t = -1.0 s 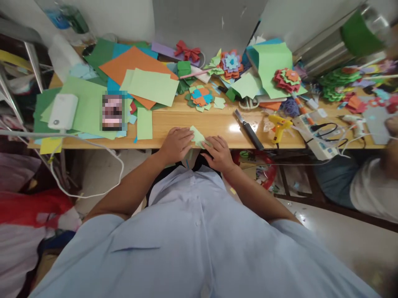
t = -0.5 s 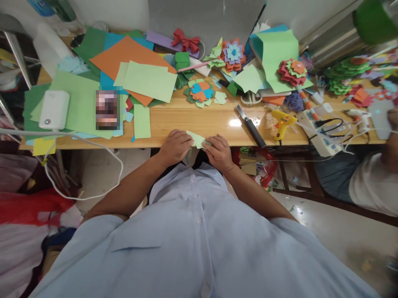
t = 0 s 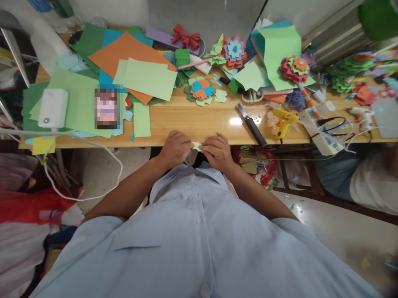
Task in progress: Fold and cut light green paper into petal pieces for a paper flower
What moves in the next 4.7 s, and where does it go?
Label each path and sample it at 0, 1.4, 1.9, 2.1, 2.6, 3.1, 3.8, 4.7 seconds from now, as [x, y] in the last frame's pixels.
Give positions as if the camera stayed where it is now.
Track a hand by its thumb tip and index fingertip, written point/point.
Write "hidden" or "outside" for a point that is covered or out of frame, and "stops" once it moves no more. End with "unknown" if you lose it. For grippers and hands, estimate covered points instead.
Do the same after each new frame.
small folded light green paper: [197, 146] [198, 149] [198, 147] [199, 147] [199, 147] [200, 146] [198, 146] [198, 134]
right hand: [202, 150]/[199, 151] [204, 144]/[205, 146] [212, 136]/[207, 142] [209, 138]/[206, 143] [206, 141]/[207, 144] [210, 138]/[206, 141] [209, 141]/[207, 143] [201, 148]/[195, 145]

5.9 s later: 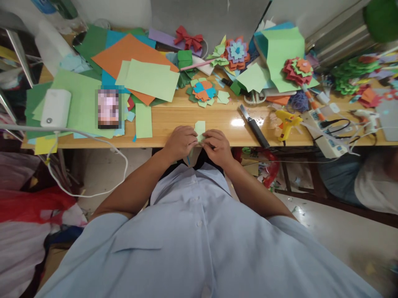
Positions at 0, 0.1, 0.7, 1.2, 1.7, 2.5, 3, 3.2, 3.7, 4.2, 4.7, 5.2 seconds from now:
left hand: [198, 143]/[198, 145] [199, 141]/[198, 145] [199, 139]/[200, 139] [199, 138]/[200, 140] [199, 139]/[199, 141] [198, 139]/[198, 141] [192, 140]/[199, 144] [192, 141]/[197, 145] [188, 144]/[197, 144] stops

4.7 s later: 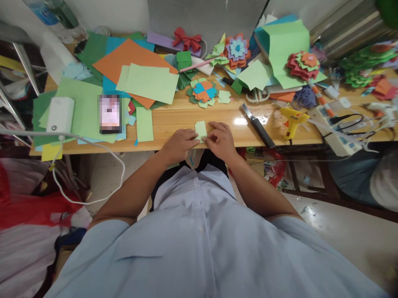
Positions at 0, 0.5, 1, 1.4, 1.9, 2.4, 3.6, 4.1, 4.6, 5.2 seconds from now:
right hand: [204, 139]/[207, 141] [204, 138]/[208, 141] [205, 138]/[208, 140] [205, 138]/[209, 140] [206, 150]/[202, 143] stops

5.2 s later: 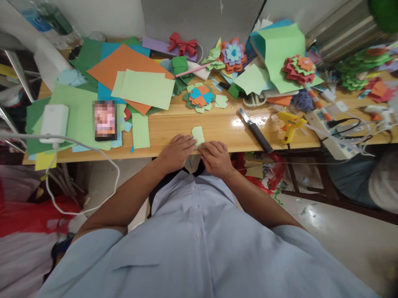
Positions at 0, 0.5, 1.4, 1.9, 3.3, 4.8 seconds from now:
left hand: [188, 153]/[198, 148] [188, 154]/[200, 149] [187, 154]/[199, 150] [187, 154]/[199, 151] [188, 148]/[194, 143] [194, 143]/[195, 145]
right hand: [203, 157]/[197, 149] [203, 157]/[197, 149] [208, 157]/[204, 148] [201, 161]/[197, 148] [200, 158]/[195, 146] [198, 150]/[198, 152]

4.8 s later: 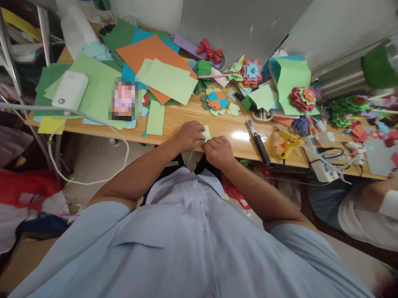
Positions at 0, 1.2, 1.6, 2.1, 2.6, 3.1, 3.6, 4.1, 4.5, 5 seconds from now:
small folded light green paper: [206, 134] [206, 135] [204, 135] [207, 140] [203, 140] [201, 142] [200, 142] [200, 140] stops
left hand: [202, 141]/[203, 142] [203, 141]/[203, 143] [198, 151]/[203, 150] [199, 155]/[203, 148] [195, 136]/[200, 131] [195, 158]/[203, 146] [195, 152]/[199, 148] [198, 151]/[199, 150] stops
right hand: [206, 147]/[204, 150] [211, 145]/[211, 148] [210, 151]/[205, 143] [213, 145]/[209, 137] [207, 158]/[205, 149] [205, 157]/[199, 152] [206, 156]/[199, 148] [207, 153]/[199, 148] [207, 144]/[203, 144] [205, 144]/[205, 143]

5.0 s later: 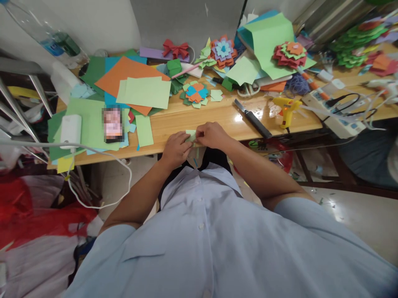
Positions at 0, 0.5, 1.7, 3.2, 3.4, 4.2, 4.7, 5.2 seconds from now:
left hand: [191, 147]/[193, 146] [192, 142]/[192, 144] [193, 141]/[192, 143] [192, 140]/[191, 142] [190, 140]/[194, 135] [187, 139]/[193, 132] [187, 139]/[193, 130] [187, 140]/[189, 121]
right hand: [197, 140]/[198, 139] [198, 139]/[197, 138] [199, 142]/[200, 141] [200, 150]/[194, 146] stops

